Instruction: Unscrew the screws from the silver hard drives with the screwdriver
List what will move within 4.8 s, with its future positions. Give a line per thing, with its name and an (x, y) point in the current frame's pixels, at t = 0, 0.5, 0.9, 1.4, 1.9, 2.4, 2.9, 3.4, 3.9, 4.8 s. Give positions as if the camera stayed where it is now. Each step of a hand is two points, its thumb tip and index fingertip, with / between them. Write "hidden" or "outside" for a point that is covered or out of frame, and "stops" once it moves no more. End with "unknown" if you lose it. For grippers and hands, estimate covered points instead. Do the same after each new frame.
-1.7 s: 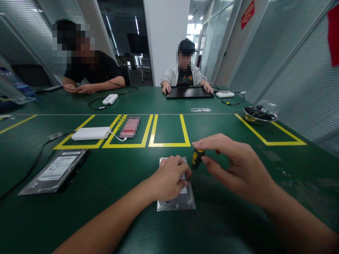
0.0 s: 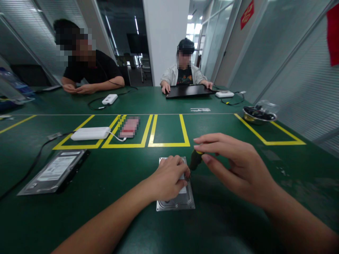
right hand: (205, 158)/(194, 152) (204, 158)/(197, 154) (205, 158)/(199, 155) (206, 158)/(197, 153) (202, 160)/(196, 154) (204, 160)/(194, 152) (202, 162)/(195, 153) (199, 163)/(198, 156) (201, 162)/(200, 156) (205, 158)/(194, 150)

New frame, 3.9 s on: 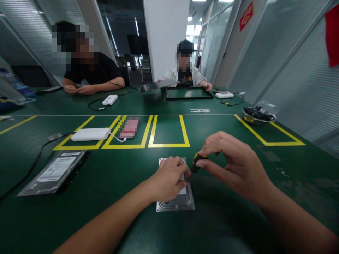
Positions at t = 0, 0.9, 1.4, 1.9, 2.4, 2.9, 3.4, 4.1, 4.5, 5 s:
left hand: (185, 183)/(189, 177) (185, 183)/(189, 178) (185, 183)/(188, 178) (185, 182)/(189, 178) (185, 183)/(189, 178) (185, 183)/(188, 178) (185, 183)/(188, 177) (161, 179)/(163, 179) (159, 180)/(160, 181) (159, 182)/(160, 181)
right hand: (201, 163)/(200, 157) (205, 159)/(194, 151) (203, 160)/(196, 154) (201, 162)/(198, 157) (202, 161)/(196, 155) (201, 160)/(197, 156) (199, 159)/(197, 156) (202, 158)/(199, 155) (204, 159)/(197, 155) (200, 162)/(194, 155)

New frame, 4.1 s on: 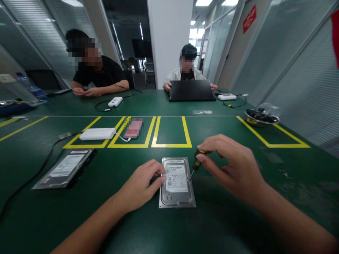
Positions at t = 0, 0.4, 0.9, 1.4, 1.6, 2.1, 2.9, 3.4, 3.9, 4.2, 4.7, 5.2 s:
black and yellow screwdriver: hidden hidden hidden hidden hidden hidden (199, 150) (201, 159) (203, 157) (204, 158) (212, 167) (212, 167)
left hand: (164, 177)/(165, 177) (162, 178)/(163, 179) (162, 179)/(163, 179) (166, 202)/(165, 176) (165, 213)/(167, 170) (162, 219)/(169, 171) (164, 209)/(171, 169) (166, 205)/(172, 167) (167, 206)/(171, 167) (167, 208)/(171, 168) (156, 178)/(157, 156) (97, 155)/(95, 153)
right hand: (202, 156)/(200, 154) (204, 157)/(198, 153) (201, 160)/(195, 153) (194, 158)/(201, 152) (194, 158)/(202, 152) (197, 153)/(204, 151) (205, 152)/(214, 154) (211, 173)/(209, 168) (215, 173)/(210, 167) (217, 172)/(211, 166) (241, 172)/(232, 168) (227, 174)/(220, 174)

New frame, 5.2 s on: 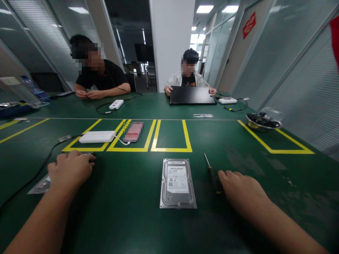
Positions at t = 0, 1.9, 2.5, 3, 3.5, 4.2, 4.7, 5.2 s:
black and yellow screwdriver: (213, 178) (213, 178) (213, 178) (213, 178) (213, 178) (213, 178) (208, 166) (208, 166)
right hand: (229, 181)/(221, 180) (226, 183)/(220, 181) (228, 183)/(220, 180) (209, 180)/(210, 184) (187, 210)/(183, 204) (207, 181)/(204, 178) (212, 181)/(209, 178) (211, 181)/(204, 176)

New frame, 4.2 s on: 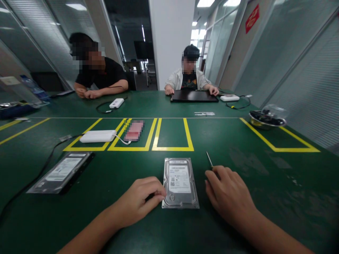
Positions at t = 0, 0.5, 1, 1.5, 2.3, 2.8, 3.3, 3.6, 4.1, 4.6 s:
black and yellow screwdriver: (211, 167) (212, 167) (213, 169) (207, 172) (215, 176) (215, 180) (215, 179) (217, 180) (221, 177) (228, 176)
left hand: (162, 196)/(165, 200) (158, 202)/(161, 205) (162, 199)/(164, 202) (163, 198)/(164, 202) (164, 203)/(165, 209) (164, 207)/(165, 212) (164, 207)/(165, 210) (163, 206)/(165, 209) (160, 208)/(162, 210) (160, 208)/(163, 208)
right hand: (209, 181)/(207, 178) (215, 181)/(211, 177) (213, 180)/(207, 175) (212, 180)/(202, 172) (216, 181)/(217, 170) (215, 183)/(214, 171) (214, 183)/(214, 172) (214, 183)/(216, 172) (219, 180)/(222, 167) (226, 179)/(251, 168)

